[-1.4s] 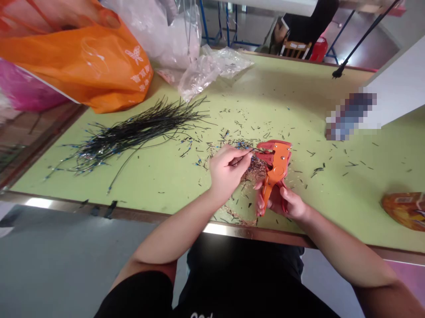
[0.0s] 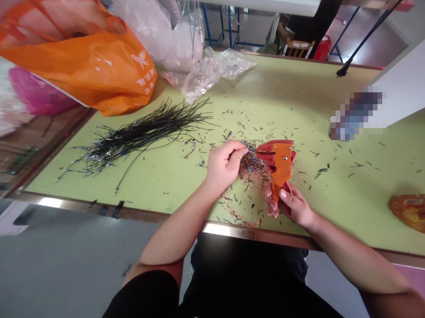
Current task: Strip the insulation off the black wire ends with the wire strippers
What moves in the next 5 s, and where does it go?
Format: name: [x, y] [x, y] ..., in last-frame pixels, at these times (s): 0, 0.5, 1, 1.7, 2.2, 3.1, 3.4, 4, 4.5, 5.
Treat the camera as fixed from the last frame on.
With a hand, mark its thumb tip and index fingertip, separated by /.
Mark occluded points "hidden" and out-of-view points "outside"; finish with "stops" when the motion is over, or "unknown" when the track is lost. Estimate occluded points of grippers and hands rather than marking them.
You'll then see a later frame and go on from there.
orange wire strippers: [282, 170] [288, 170] [352, 146] [287, 168] [286, 170] [354, 153] [292, 164] [284, 168] stops
thin black wire: [252, 151] [252, 150] [210, 123] [251, 149] [252, 150] [216, 122] [246, 144] [248, 148] stops
left hand: [245, 148]/[247, 154] [246, 147]/[248, 153] [199, 125]/[208, 124] [246, 151]/[247, 151] [245, 151]/[248, 152] [202, 124]/[205, 126] [240, 147]/[242, 148] [241, 148]/[244, 149] [239, 146]/[240, 147] [240, 148]/[244, 149]
right hand: [280, 192]/[269, 197] [291, 193]/[279, 201] [339, 157]/[325, 155] [293, 184]/[268, 190] [287, 182]/[274, 197] [351, 169]/[335, 164] [292, 185]/[275, 185] [286, 183]/[274, 193] [286, 181]/[274, 192] [282, 180]/[275, 192]

